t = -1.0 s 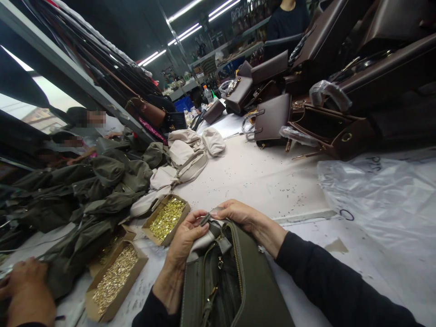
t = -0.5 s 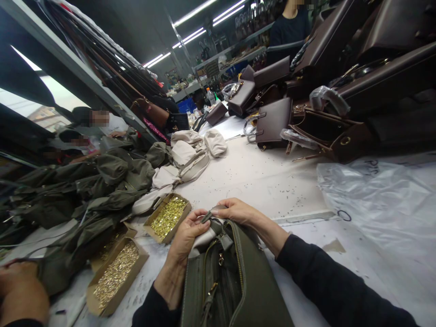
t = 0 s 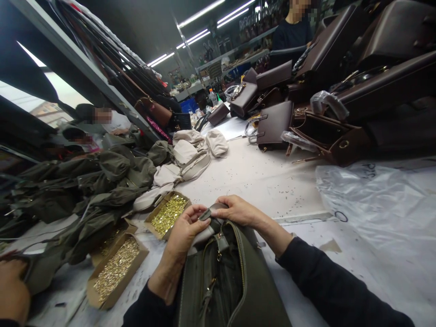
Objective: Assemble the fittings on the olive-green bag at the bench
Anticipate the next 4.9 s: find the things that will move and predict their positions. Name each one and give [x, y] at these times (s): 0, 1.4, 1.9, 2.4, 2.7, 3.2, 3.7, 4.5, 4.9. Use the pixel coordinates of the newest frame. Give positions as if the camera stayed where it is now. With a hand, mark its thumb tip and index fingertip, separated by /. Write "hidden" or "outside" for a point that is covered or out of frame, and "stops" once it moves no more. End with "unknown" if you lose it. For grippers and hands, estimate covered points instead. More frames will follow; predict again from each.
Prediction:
olive-green handbag: [227, 275] [224, 281] [222, 279] [223, 280] [223, 281] [223, 281] [220, 278] [217, 274] [216, 262]
left hand: [212, 221]/[205, 211] [209, 222]/[204, 210] [210, 222]/[205, 210] [211, 219]/[206, 210] [209, 220]/[206, 211] [208, 223]/[207, 212] [208, 223]/[207, 210] [205, 222]/[208, 212] [208, 233]/[210, 220]
right hand: [210, 216]/[216, 214] [209, 223]/[214, 214] [212, 220]/[211, 211] [211, 219]/[211, 211] [208, 219]/[211, 211] [210, 220]/[209, 212] [210, 220]/[211, 211] [209, 220]/[213, 214] [208, 225]/[214, 221]

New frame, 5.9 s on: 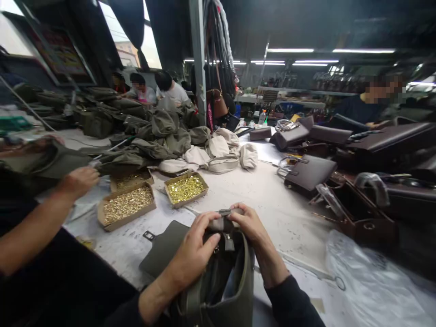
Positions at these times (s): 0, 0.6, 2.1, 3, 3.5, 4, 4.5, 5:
olive-green handbag: [219, 277] [211, 274] [214, 268] [211, 263] [208, 267] [204, 278] [207, 278] [211, 284]
left hand: [214, 233]/[219, 217] [219, 218]/[215, 216] [221, 214]/[219, 217] [218, 215]/[211, 222] [221, 224]/[218, 224] [219, 229]/[225, 221] [223, 228]/[226, 222] [212, 240]/[218, 234]
right hand: [228, 217]/[229, 212] [228, 219]/[228, 217] [225, 218]/[226, 215] [221, 218]/[226, 217] [224, 224]/[229, 221] [227, 231]/[227, 225] [229, 232]/[229, 227] [226, 247]/[225, 239]

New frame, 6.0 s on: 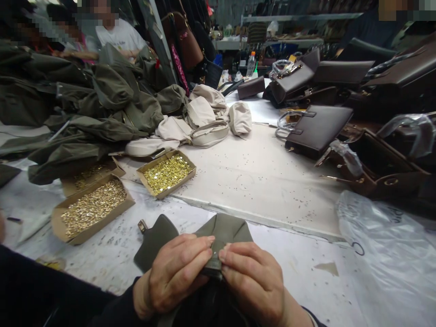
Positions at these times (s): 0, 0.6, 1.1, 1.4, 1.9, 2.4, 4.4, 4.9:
olive-green handbag: [211, 272] [211, 265] [210, 267] [210, 297] [212, 284] [218, 291] hidden hidden
left hand: [205, 269]/[211, 259] [207, 273]/[213, 261] [210, 266]/[216, 253] [215, 241]/[223, 230] [234, 224]/[227, 218] [237, 220]/[229, 214] unknown
right hand: [230, 274]/[220, 273] [229, 275]/[223, 277] [230, 270]/[223, 268] [236, 241]/[234, 239] [240, 223]/[237, 220] [247, 215]/[244, 221] unknown

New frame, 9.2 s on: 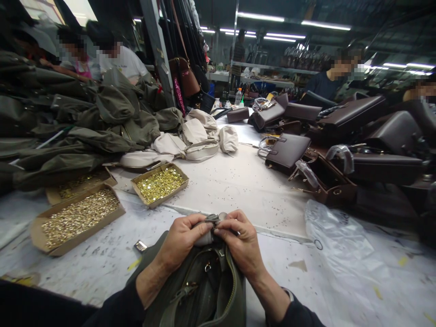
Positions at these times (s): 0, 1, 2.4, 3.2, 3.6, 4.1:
right hand: [218, 230]/[217, 231] [217, 230]/[216, 232] [217, 229]/[220, 228] [218, 229]/[223, 229] [221, 226]/[223, 230] [221, 220]/[223, 213]

